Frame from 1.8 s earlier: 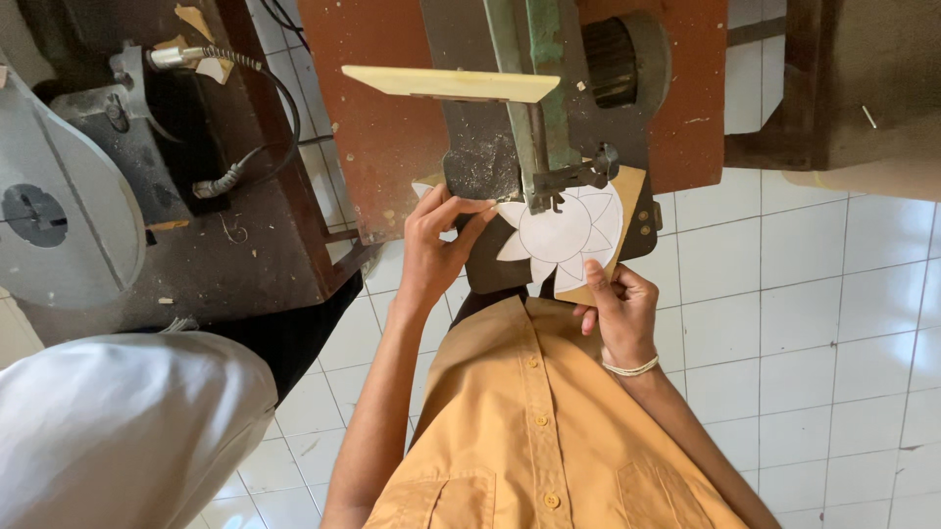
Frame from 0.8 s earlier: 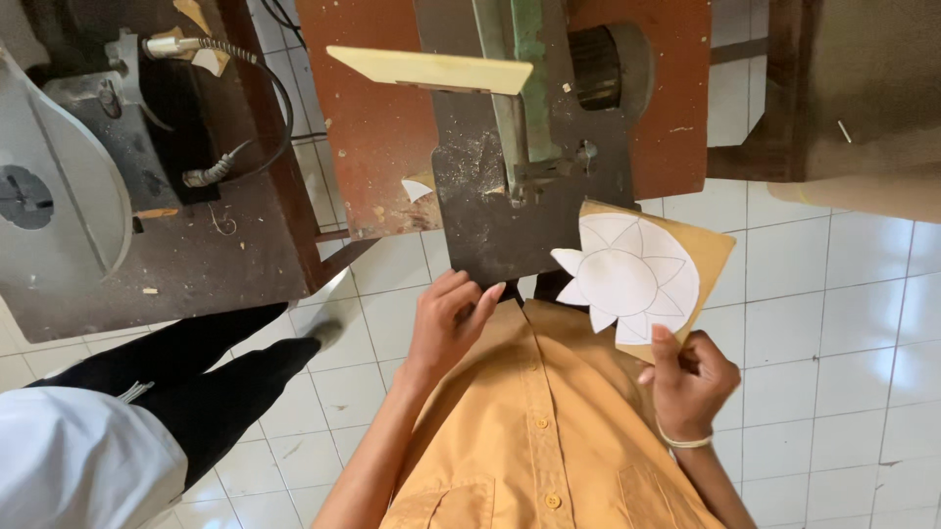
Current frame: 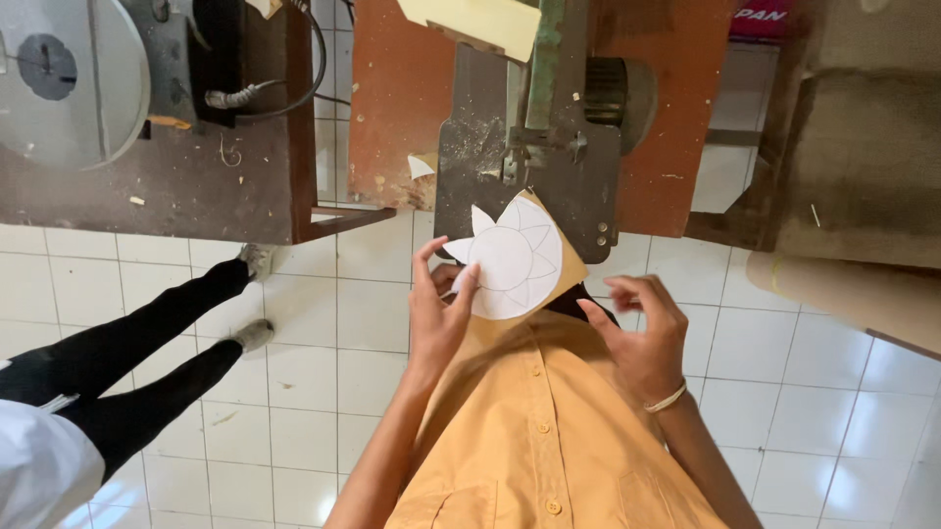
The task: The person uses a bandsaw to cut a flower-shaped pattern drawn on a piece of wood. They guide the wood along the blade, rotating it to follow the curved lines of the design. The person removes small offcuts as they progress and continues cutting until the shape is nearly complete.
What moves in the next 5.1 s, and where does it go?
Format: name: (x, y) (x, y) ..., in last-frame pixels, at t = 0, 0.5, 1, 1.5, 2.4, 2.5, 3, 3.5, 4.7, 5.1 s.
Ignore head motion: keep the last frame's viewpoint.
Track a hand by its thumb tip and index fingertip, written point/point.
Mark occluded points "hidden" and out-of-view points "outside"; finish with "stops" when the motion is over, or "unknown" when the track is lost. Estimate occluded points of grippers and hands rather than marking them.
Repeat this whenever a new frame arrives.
wood piece with white paper flower pattern: (512, 262) (489, 254) (479, 233) (474, 228) stops
left hand: (472, 270)/(443, 239) (445, 246)/(420, 220) (455, 210)/(430, 177) (454, 204)/(429, 168) (453, 201)/(431, 164) (453, 202)/(431, 165) (451, 200)/(429, 165) (450, 198)/(428, 167) (453, 200)/(429, 169) (455, 205)/(429, 176)
right hand: (583, 300)/(609, 280) (518, 302)/(515, 250) (507, 283)/(506, 237) (504, 281)/(505, 237) (504, 278)/(506, 237) (503, 279)/(505, 237) (500, 279)/(504, 238) (503, 277)/(505, 235) (512, 277)/(512, 235) (518, 276)/(515, 237)

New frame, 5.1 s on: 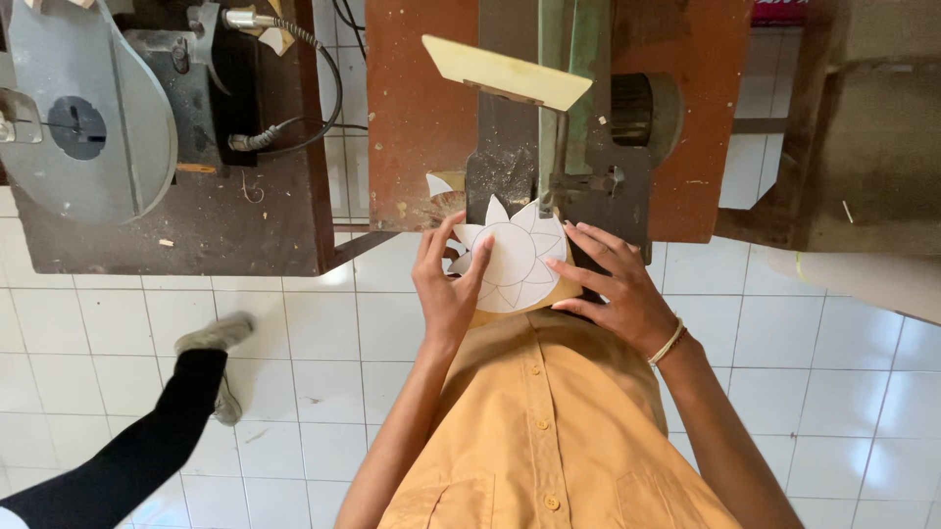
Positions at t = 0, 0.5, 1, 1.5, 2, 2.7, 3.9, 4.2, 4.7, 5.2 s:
left hand: (488, 239)/(461, 212) (492, 241)/(461, 213) (494, 242)/(463, 215) (496, 242)/(484, 222) stops
right hand: (555, 305)/(550, 266) (559, 302)/(553, 265) (562, 297)/(554, 260) (566, 294)/(556, 260) (567, 289)/(559, 256) (567, 287)/(557, 253) (571, 282)/(562, 250) (573, 279)/(564, 249) (575, 275)/(564, 245) (581, 274)/(569, 248)

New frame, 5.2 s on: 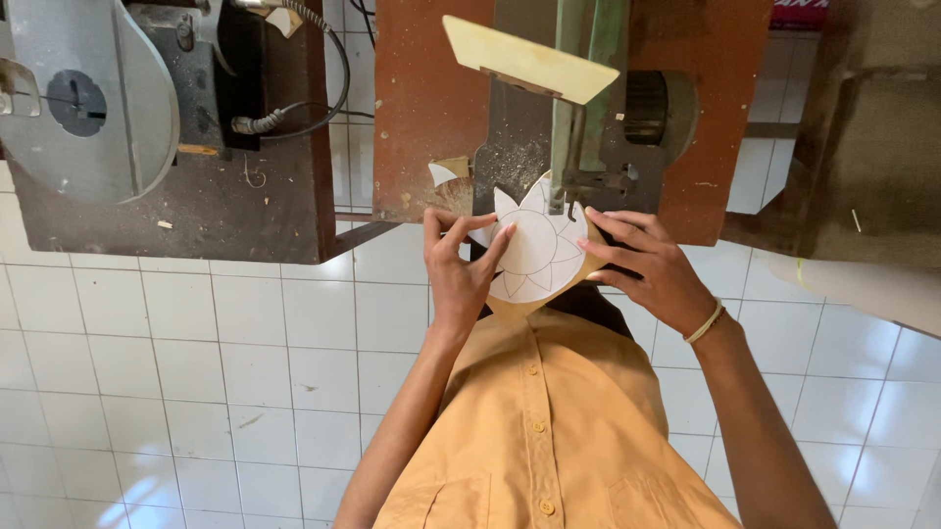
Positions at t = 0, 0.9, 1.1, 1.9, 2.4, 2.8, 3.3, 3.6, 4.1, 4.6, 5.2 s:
right hand: (589, 272)/(578, 245) (595, 262)/(581, 237) (595, 263)/(583, 239) (598, 260)/(584, 234) (598, 256)/(588, 232) (600, 254)/(590, 232) (602, 249)/(588, 227) (601, 249)/(589, 227) (604, 246)/(592, 222) (601, 244)/(590, 221) (579, 291)/(579, 264)

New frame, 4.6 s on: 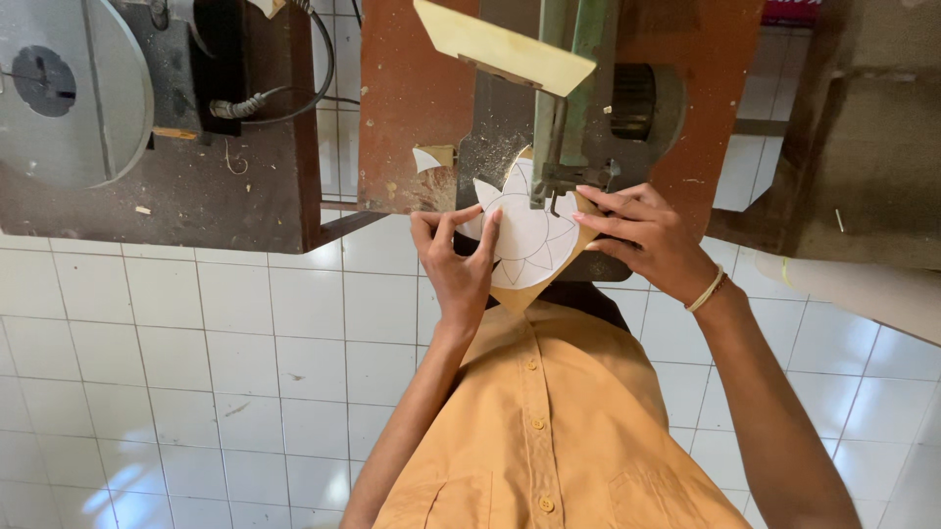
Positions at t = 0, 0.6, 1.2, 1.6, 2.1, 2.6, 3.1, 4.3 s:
wood piece with white paper flower pattern: (525, 229) (516, 252) (504, 297) (543, 291) (563, 271) (576, 242) (581, 236) (573, 238)
left hand: (496, 212)/(479, 208) (492, 227)/(476, 218) (489, 265)/(464, 253) (501, 303)/(477, 282) (494, 253)/(487, 223) (506, 237)/(507, 218) (518, 237)/(515, 210) (510, 219)/(509, 200)
right hand: (586, 242)/(575, 218) (563, 288)/(563, 261) (551, 342)/(563, 307) (577, 355)/(610, 302) (633, 289)/(646, 265) (637, 248)/(649, 225) (640, 246)/(653, 221) (602, 276)/(647, 236)

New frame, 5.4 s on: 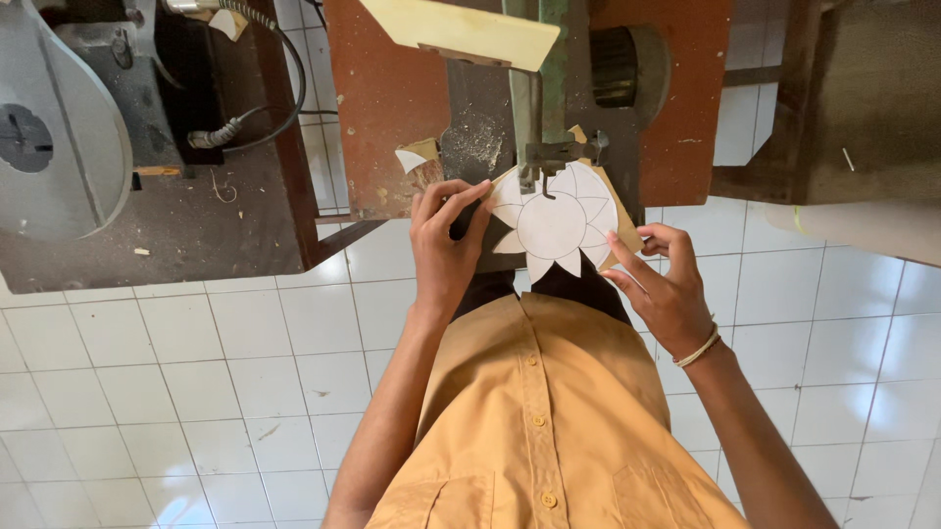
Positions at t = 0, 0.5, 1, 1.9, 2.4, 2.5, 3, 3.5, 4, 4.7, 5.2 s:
wood piece with white paper flower pattern: (559, 217) (558, 216) (557, 213) (555, 206) (555, 202) (555, 202) (554, 200) (554, 198) (554, 209) (554, 231) (554, 214)
triangular wood offcut with white paper: hidden hidden hidden hidden hidden hidden hidden hidden hidden (496, 176) (497, 154)
left hand: (489, 197)/(488, 179) (489, 194)/(488, 174) (487, 192)/(486, 171) (487, 184)/(488, 163) (484, 180)/(489, 157) (484, 179)/(489, 156) (485, 176)/(488, 155) (483, 170)/(487, 148) (488, 178)/(490, 157) (503, 226)/(488, 197) (500, 206)/(483, 161)
right hand: (609, 268)/(613, 234) (608, 264)/(612, 230) (605, 263)/(609, 229) (603, 256)/(607, 221) (603, 252)/(609, 217) (603, 251)/(608, 215) (601, 251)/(606, 214) (597, 250)/(603, 213) (583, 260)/(617, 210) (576, 284)/(607, 233) (580, 262)/(605, 212)

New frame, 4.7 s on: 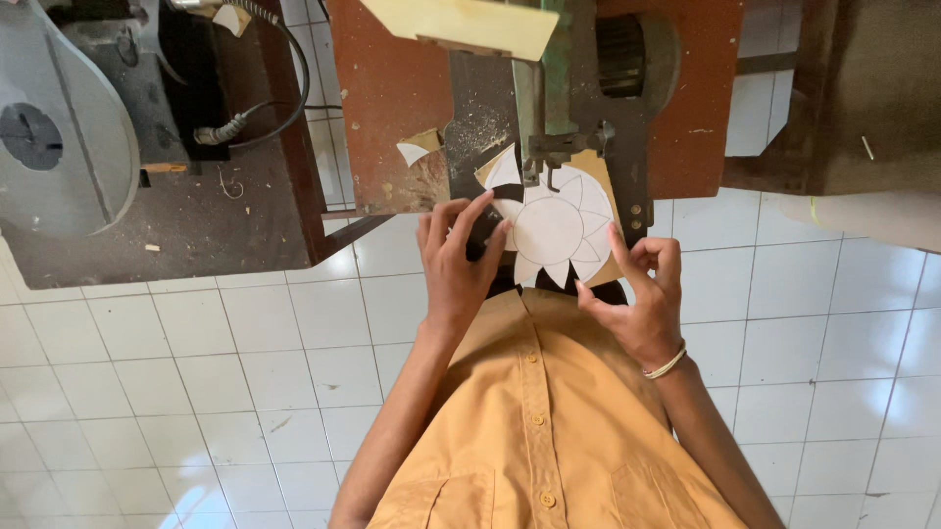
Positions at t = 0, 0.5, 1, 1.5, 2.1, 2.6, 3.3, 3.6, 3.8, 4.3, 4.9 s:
wood piece with white paper flower pattern: (559, 225) (559, 207) (557, 205) (556, 206) (560, 201) (559, 199) (561, 196) (560, 195) (562, 204) (572, 216) (578, 217)
triangular wood offcut with white paper: (500, 169) (500, 146) (499, 138) stops
left hand: (507, 220)/(491, 191) (504, 199)/(486, 154) (502, 195)/(490, 172) (500, 192)/(490, 168) (503, 188)/(492, 168) (501, 185)/(490, 169) (501, 184)/(487, 171) (501, 181)/(488, 168) (507, 195)/(490, 181) (518, 221)/(498, 210) (519, 228)/(501, 221)
right hand: (582, 279)/(614, 226) (586, 256)/(611, 205) (585, 256)/(608, 208) (581, 256)/(607, 211) (590, 254)/(610, 200) (590, 251)/(609, 194) (597, 245)/(609, 186) (592, 244)/(608, 186) (595, 252)/(609, 194) (618, 258)/(629, 202) (632, 252)/(627, 207)

